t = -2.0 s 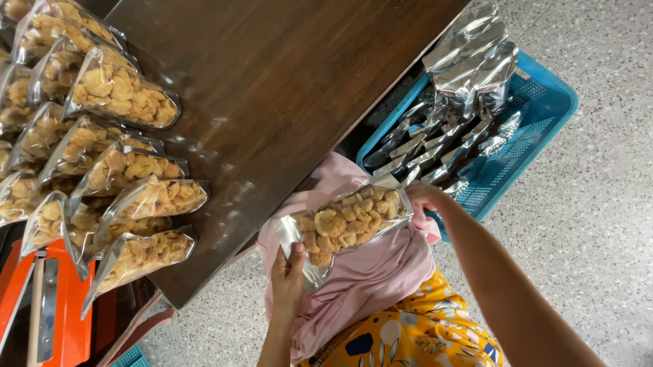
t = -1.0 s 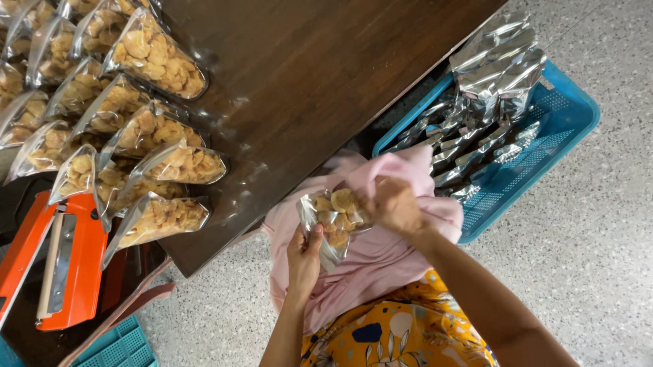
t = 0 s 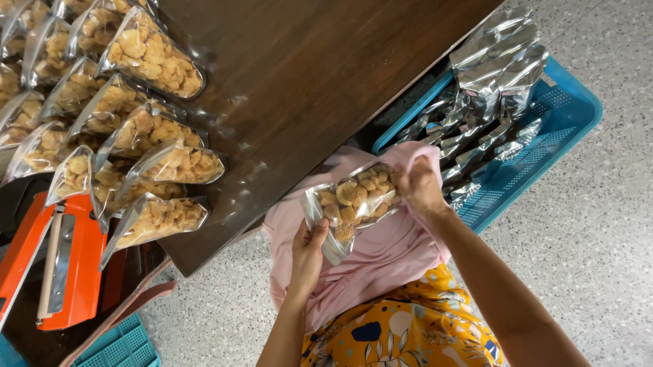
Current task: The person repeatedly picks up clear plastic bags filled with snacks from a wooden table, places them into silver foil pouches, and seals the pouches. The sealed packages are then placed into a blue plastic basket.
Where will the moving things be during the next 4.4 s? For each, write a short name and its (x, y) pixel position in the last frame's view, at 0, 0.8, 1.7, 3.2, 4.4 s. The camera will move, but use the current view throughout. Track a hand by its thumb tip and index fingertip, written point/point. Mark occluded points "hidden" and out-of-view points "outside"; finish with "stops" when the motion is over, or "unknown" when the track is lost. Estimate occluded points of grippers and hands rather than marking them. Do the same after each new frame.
clear-front foil snack pouch: (354, 204) (349, 200) (331, 218) (374, 204) (353, 215)
pink cloth: (365, 250) (370, 246) (366, 239) (394, 229) (375, 249)
left hand: (322, 223)/(328, 216) (322, 210)/(330, 200) (319, 226)/(329, 217) (332, 236)/(325, 234) (320, 239)/(321, 231)
right hand: (400, 162)/(398, 165) (398, 246)/(394, 242) (363, 246)/(372, 228) (530, 173)/(500, 157) (455, 239)/(426, 242)

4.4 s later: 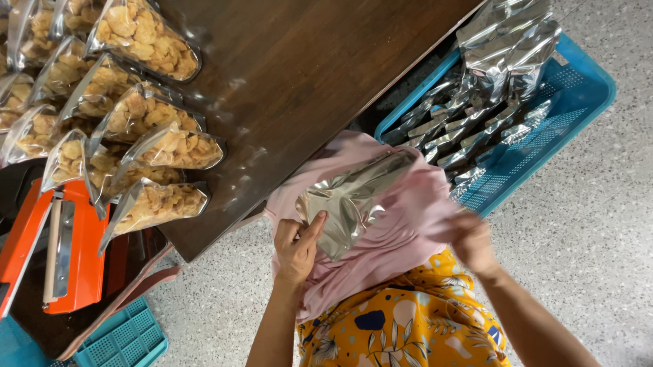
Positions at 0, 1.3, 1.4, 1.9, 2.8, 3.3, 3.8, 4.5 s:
clear-front foil snack pouch: (355, 199) (362, 187) (356, 188) (345, 204) (345, 211) (364, 207) (371, 215) (370, 216)
pink cloth: (377, 232) (388, 220) (379, 221) (369, 229) (379, 226) (367, 234) stops
left hand: (322, 224)/(323, 215) (315, 218)/(317, 210) (315, 219)/(318, 210) (316, 229)/(318, 217) (414, 185)/(409, 186) (379, 157)/(379, 153) (375, 166)/(377, 160) (374, 169)/(376, 166)
right hand: (460, 224)/(430, 227) (488, 175)/(469, 183) (441, 211)/(439, 216) (376, 172)/(380, 164) (472, 206)/(456, 226) (410, 213)/(410, 207) (397, 179)/(395, 177) (387, 166)/(388, 162)

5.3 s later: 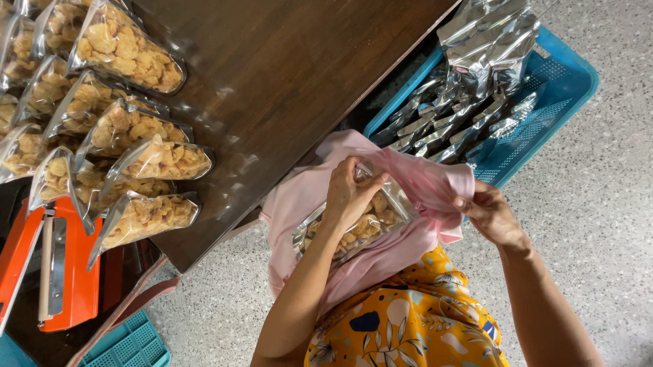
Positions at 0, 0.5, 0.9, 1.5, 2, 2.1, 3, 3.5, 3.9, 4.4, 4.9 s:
clear-front foil snack pouch: (357, 221) (356, 221) (356, 221) (351, 222) (356, 223) (357, 223) (360, 221) (358, 218) (346, 245) (189, 71) (171, 70)
pink cloth: (372, 234) (372, 235) (371, 235) (358, 240) (358, 242) (358, 242) (362, 243) (364, 241) (364, 237) (359, 230) (356, 241)
left hand: (390, 177)/(369, 163) (395, 178)/(367, 160) (393, 179)/(367, 158) (385, 183)/(369, 157) (373, 183)/(363, 161) (371, 183)/(363, 164) (367, 173)/(368, 171) (369, 170)/(368, 168) (364, 205)/(370, 202) (134, 73)/(152, 49) (127, 69)/(124, 59)
right hand: (457, 202)/(445, 194) (440, 202)/(435, 200) (434, 204)/(428, 198) (395, 201)/(402, 185) (383, 189)/(400, 174) (384, 187)/(392, 174) (376, 180)/(373, 174) (411, 213)/(419, 213) (413, 229)/(413, 222) (403, 189)/(417, 187) (413, 175)/(415, 165)

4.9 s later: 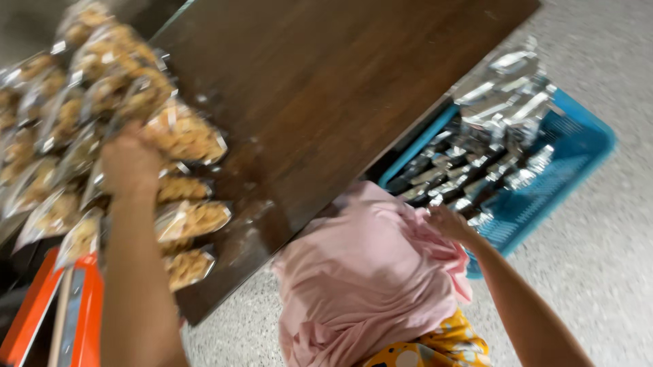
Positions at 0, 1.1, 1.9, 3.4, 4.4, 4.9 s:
clear-front foil snack pouch: (184, 133) (162, 144) stops
clear-front foil snack pouch: hidden (462, 140) (364, 255) (350, 255) (356, 232) (364, 230)
left hand: (142, 136)/(140, 126) (330, 229)/(330, 224) (322, 280)/(320, 258) (324, 271)/(330, 269) (324, 257)/(330, 249) (323, 250)/(334, 246)
right hand: (422, 216)/(424, 205) (476, 145)/(474, 143) (475, 234)/(449, 243) (389, 225)/(389, 217) (410, 290)/(398, 277) (406, 283)/(395, 278)

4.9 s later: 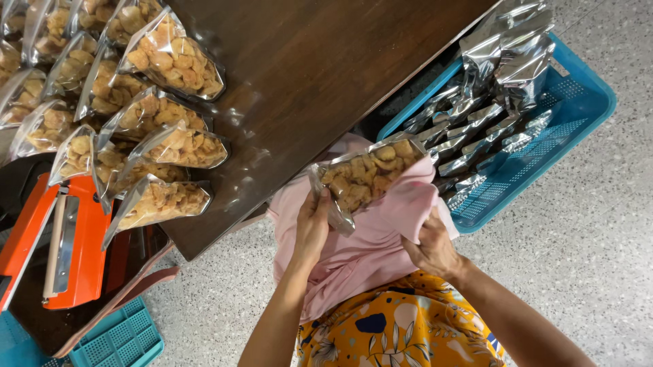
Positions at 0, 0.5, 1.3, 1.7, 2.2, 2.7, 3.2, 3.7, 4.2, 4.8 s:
clear-front foil snack pouch: (367, 177) (355, 172) (356, 197) (366, 200) (342, 227) (362, 212) (369, 208) (336, 213) (345, 214) (340, 226)
pink cloth: (365, 240) (366, 238) (369, 245) (426, 204) (371, 222) (383, 224) (370, 241) (377, 220) (374, 220) (367, 225)
left hand: (325, 192)/(335, 191) (321, 198)/(328, 199) (322, 227)/(327, 226) (324, 216)/(320, 218) (331, 233)/(331, 228) (332, 235)/(334, 233) (332, 230)/(335, 225) (329, 216)/(329, 206) (337, 218)/(335, 211) (329, 232)/(333, 222)
right hand: (401, 231)/(392, 224) (427, 247)/(418, 249) (418, 151)/(409, 138) (560, 207)/(550, 170) (361, 200)/(364, 184) (448, 205)/(439, 197) (439, 173)/(426, 173) (358, 258)/(358, 234) (380, 253)/(382, 234) (366, 209)/(361, 195)

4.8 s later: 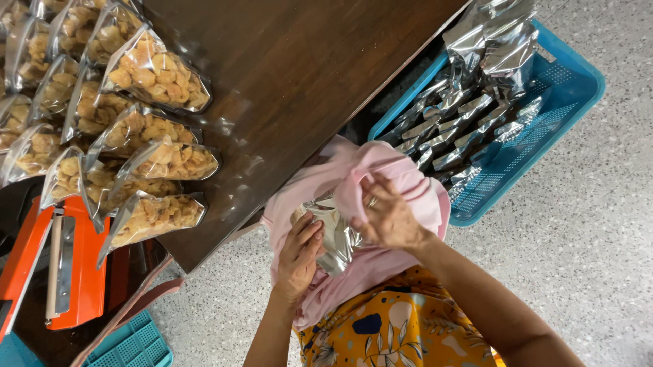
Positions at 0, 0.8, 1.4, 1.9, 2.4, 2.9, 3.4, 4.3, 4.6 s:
clear-front foil snack pouch: (335, 232) (362, 225) (356, 221) (359, 224) (355, 219) (355, 221) (344, 229) (359, 230) (356, 229)
pink cloth: (365, 226) (367, 233) (360, 242) (361, 245) (364, 242) (372, 236) (362, 239) (361, 246) (362, 245)
left hand: (324, 239)/(326, 229) (383, 198)/(394, 189) (358, 174)/(359, 172) (360, 178)/(362, 173) (355, 174)/(354, 173) (386, 181)/(361, 165) (384, 191)/(362, 159) (365, 181)/(366, 178) (364, 178)/(363, 178)
right hand: (358, 214)/(353, 199) (432, 226)/(432, 229) (384, 190)/(386, 187) (378, 187)/(374, 180) (419, 222)/(416, 221) (448, 202)/(438, 195) (388, 200)/(389, 181) (371, 187)/(370, 179) (391, 208)/(393, 197)

